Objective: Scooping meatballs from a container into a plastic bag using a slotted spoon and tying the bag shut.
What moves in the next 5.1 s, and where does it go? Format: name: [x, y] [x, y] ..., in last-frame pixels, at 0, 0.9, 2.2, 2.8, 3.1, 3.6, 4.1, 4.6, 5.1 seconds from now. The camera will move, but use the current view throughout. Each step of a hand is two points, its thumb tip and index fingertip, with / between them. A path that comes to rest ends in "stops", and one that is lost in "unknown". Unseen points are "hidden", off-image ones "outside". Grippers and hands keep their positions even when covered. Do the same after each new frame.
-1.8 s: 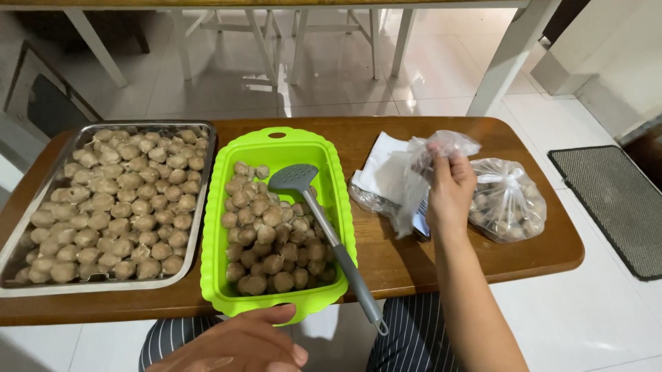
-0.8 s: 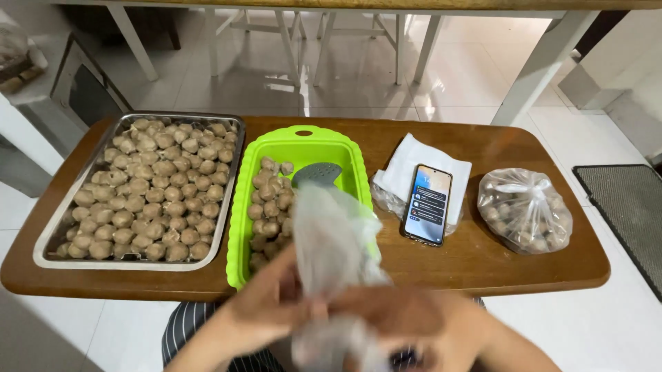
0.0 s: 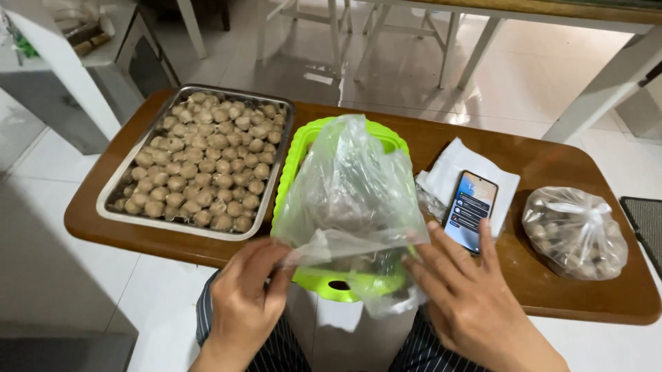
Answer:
clear plastic bag: [352, 207] [342, 229] [357, 236] [280, 210] [253, 227] [237, 229] [254, 215] [286, 227] [298, 229]
gray slotted spoon: [407, 217] [407, 217] [407, 217] [395, 225] [405, 220] [414, 187] [412, 181] [404, 218] [421, 233]
left hand: [289, 261]/[290, 253] [308, 296]/[302, 282] [330, 278]/[335, 223] [196, 209]/[220, 197] [160, 225]/[183, 211] [139, 230]/[161, 214] [198, 190]/[212, 190] [285, 164]/[286, 176] [312, 182]/[312, 172]
right hand: [428, 299]/[405, 259] [429, 262]/[415, 197] [369, 282]/[366, 202] [395, 249]/[407, 232] [414, 247]/[409, 239] [406, 191]/[405, 166] [413, 193]/[398, 178] [410, 239]/[393, 204] [404, 216]/[394, 212]

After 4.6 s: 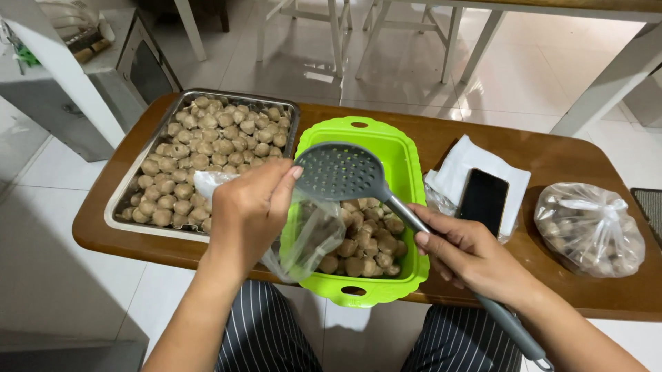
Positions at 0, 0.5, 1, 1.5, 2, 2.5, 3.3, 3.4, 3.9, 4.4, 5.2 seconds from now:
clear plastic bag: [295, 236] [307, 237] [266, 250] [266, 254] [269, 263] [272, 245] outside outside [317, 369] [385, 365] outside
gray slotted spoon: [414, 222] [432, 236] [403, 162] [403, 173] [428, 212] [427, 203] [471, 245] [476, 267] outside [373, 356] [491, 371]
left hand: [292, 171]/[293, 183] [320, 189]/[319, 178] [236, 210]/[242, 193] [239, 215]/[244, 199] [238, 217]/[244, 200] [247, 220]/[241, 194] [319, 359]/[318, 348] [329, 368]/[326, 364] [309, 336]/[320, 329] [389, 366]/[403, 351] [316, 355]/[358, 360]
right hand: [421, 243]/[402, 207] [413, 219]/[403, 215] [388, 173]/[381, 140] [388, 166]/[359, 137] [396, 191]/[398, 198] [395, 186]/[396, 190] [429, 225]/[435, 234] [437, 245]/[446, 258] outside outside outside/[474, 361]

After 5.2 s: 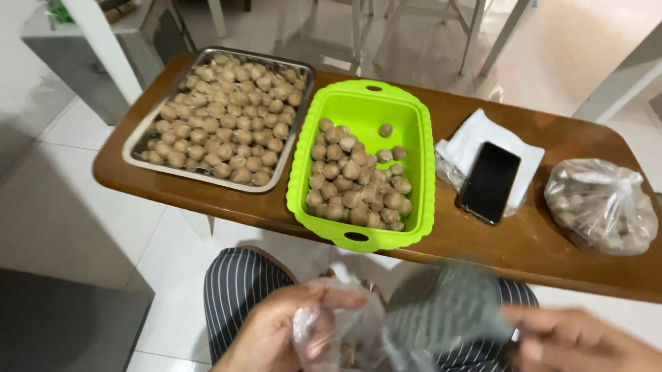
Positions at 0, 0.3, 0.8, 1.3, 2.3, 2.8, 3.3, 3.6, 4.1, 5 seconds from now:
clear plastic bag: [352, 331] [300, 265] [279, 70] [288, 134] [264, 154] [258, 143] [258, 146] stops
gray slotted spoon: [491, 322] [499, 195] [444, 166] [438, 174] [363, 142] [426, 162] [426, 169] [451, 173] [445, 176] [441, 191]
left hand: [320, 290]/[360, 298] [235, 198]/[302, 169] [224, 11]/outside [233, 104]/[263, 83] [209, 133]/[237, 128] [194, 124]/[220, 107] [189, 127]/[219, 108] [188, 129]/[216, 106] [188, 126]/[214, 101] [191, 128]/[222, 107]
right hand: [519, 349]/[475, 317] [482, 178]/[467, 173] [437, 154]/[431, 140] [406, 158]/[411, 173] [332, 116]/[314, 124] [397, 143]/[395, 130] [392, 147]/[390, 141] [409, 156]/[401, 165] [404, 162]/[402, 168] [403, 171]/[409, 182]

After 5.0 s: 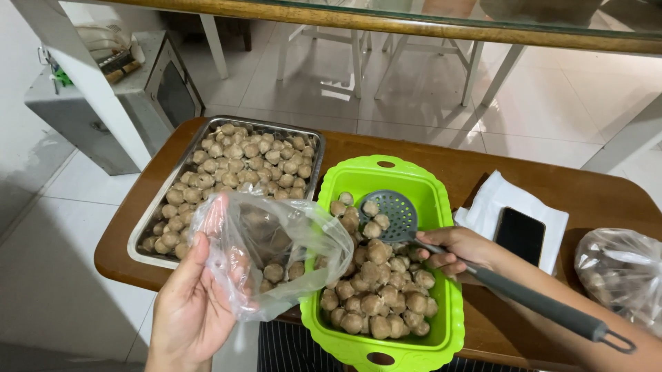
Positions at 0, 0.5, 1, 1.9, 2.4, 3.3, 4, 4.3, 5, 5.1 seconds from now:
gray slotted spoon: [460, 260] [475, 238] [382, 263] [431, 236] [448, 246] [468, 247] [414, 228] [455, 233] [474, 267] [476, 268]
left hand: [200, 242]/[232, 211] [225, 243]/[250, 221] [219, 229]/[237, 194] [192, 240]/[214, 200] [197, 240]/[219, 199] [207, 241]/[230, 200] [208, 244]/[226, 201] [203, 242]/[226, 202] [207, 240]/[229, 200] [209, 240]/[230, 201]
right hand: [418, 236]/[426, 250] [430, 210]/[439, 228] [343, 229]/[329, 235] [460, 244]/[412, 212] [419, 220]/[418, 204] [419, 216]/[425, 232] [384, 202]/[371, 179] [425, 211]/[423, 187] [443, 243]/[440, 237] [439, 241]/[438, 244]

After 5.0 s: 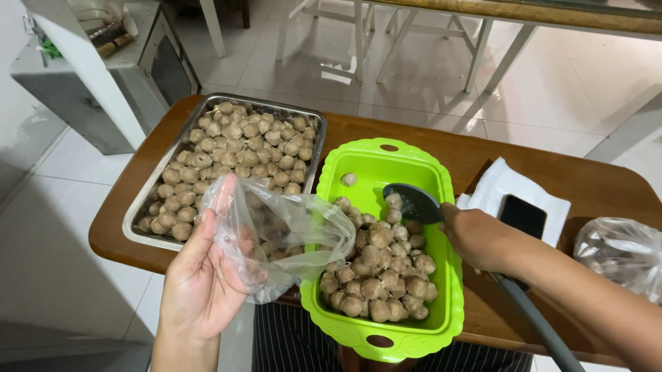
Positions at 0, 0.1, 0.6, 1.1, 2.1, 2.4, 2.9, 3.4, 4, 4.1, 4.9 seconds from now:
gray slotted spoon: [476, 253] [478, 254] [472, 253] [463, 255] [446, 237] [383, 268] [431, 216] [426, 223] [430, 225] [435, 228] [403, 232]
left hand: [207, 219]/[229, 179] [209, 219]/[231, 180] [209, 218]/[232, 180] [209, 217]/[231, 178] [222, 218]/[240, 177] [214, 215]/[233, 176] [203, 219]/[225, 179] [200, 221]/[223, 179] [197, 222]/[219, 180] [197, 223]/[219, 181] [206, 220]/[228, 178]
right hand: [446, 228]/[442, 223] [443, 227]/[440, 230] [434, 225]/[432, 238] [423, 231]/[432, 249] [396, 207]/[401, 236] [344, 238]/[321, 224] [401, 188]/[397, 170] [393, 199]/[388, 193] [398, 205]/[403, 214] [401, 207]/[407, 218] [357, 202]/[328, 188]

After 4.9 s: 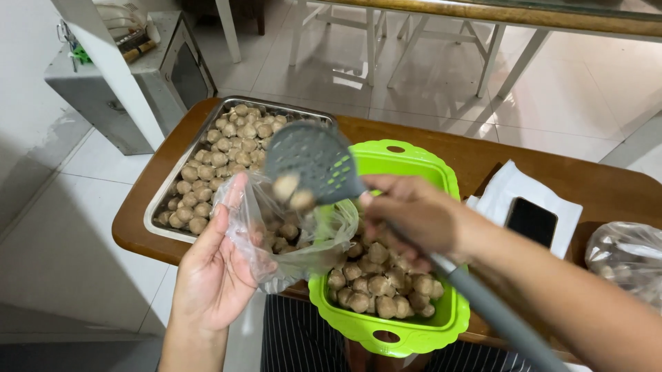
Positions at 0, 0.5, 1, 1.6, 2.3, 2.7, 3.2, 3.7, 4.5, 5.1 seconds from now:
clear plastic bag: [287, 232] [281, 230] [282, 231] [293, 228] [305, 256] [308, 248] [302, 238] [296, 236] [289, 235] [279, 240]
gray slotted spoon: [409, 229] [472, 254] [479, 298] [459, 238] [428, 249] [443, 234] [437, 214] [468, 248] [473, 236] [380, 241]
left hand: [220, 214]/[241, 175] [214, 210]/[236, 173] [214, 210]/[235, 174] [247, 206]/[250, 172] [318, 193]/[323, 202] [314, 195]/[320, 185] [277, 214]/[284, 175] [256, 211]/[260, 173] [255, 228]/[247, 175] [254, 206]/[191, 140]
right hand: [364, 200]/[336, 186] [457, 265]/[434, 223] outside/[457, 267] [437, 220]/[427, 217] [405, 249]/[389, 198] [423, 216]/[404, 196] [426, 207]/[413, 181] [425, 225]/[421, 228] [432, 215]/[441, 233] [345, 209]/[329, 210]

